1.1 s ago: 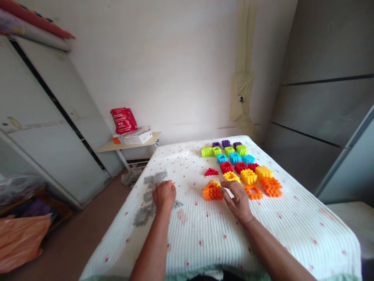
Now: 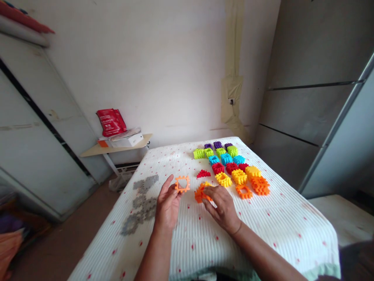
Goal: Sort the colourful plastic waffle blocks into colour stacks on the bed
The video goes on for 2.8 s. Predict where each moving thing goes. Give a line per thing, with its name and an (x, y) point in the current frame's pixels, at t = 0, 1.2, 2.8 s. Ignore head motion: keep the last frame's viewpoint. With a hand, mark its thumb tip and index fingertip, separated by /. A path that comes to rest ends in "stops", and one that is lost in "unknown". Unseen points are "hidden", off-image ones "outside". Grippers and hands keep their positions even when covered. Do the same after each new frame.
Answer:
orange square frame waffle block: (182, 184) (247, 190) (242, 190)
left hand: (177, 188)/(173, 177) (181, 207)/(180, 203) (165, 213)/(157, 194)
right hand: (205, 200)/(202, 194) (251, 194)/(247, 191) (199, 234)/(207, 239)

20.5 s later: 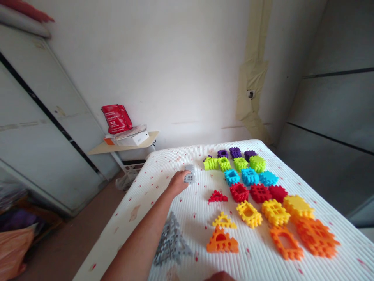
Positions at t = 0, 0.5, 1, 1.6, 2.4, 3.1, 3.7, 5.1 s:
grey square waffle block: hidden hidden hidden hidden hidden (187, 199) (188, 197) (189, 178)
left hand: (185, 183)/(190, 173) (183, 185)/(189, 176) (177, 192)/(181, 185) (145, 220)/(150, 216) (136, 219)/(140, 214) (137, 220)/(142, 216) stops

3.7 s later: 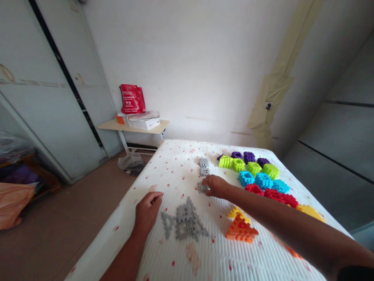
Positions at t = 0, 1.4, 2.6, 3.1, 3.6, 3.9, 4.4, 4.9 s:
grey square waffle block: (202, 187) (203, 170) hidden hidden hidden hidden hidden hidden
grey square waffle block: (184, 212) (184, 212) (200, 169) (203, 169) stops
grey triangular waffle block: (189, 204) (189, 204) (189, 204) (189, 204) (189, 204) (189, 204) (191, 206) (205, 194)
right hand: (208, 193)/(204, 186) (209, 175)/(205, 168) (203, 176)/(197, 169) (208, 174)/(203, 166) (207, 174)/(202, 168) (198, 196)/(188, 197) (199, 208)/(190, 202) (205, 185)/(203, 185)

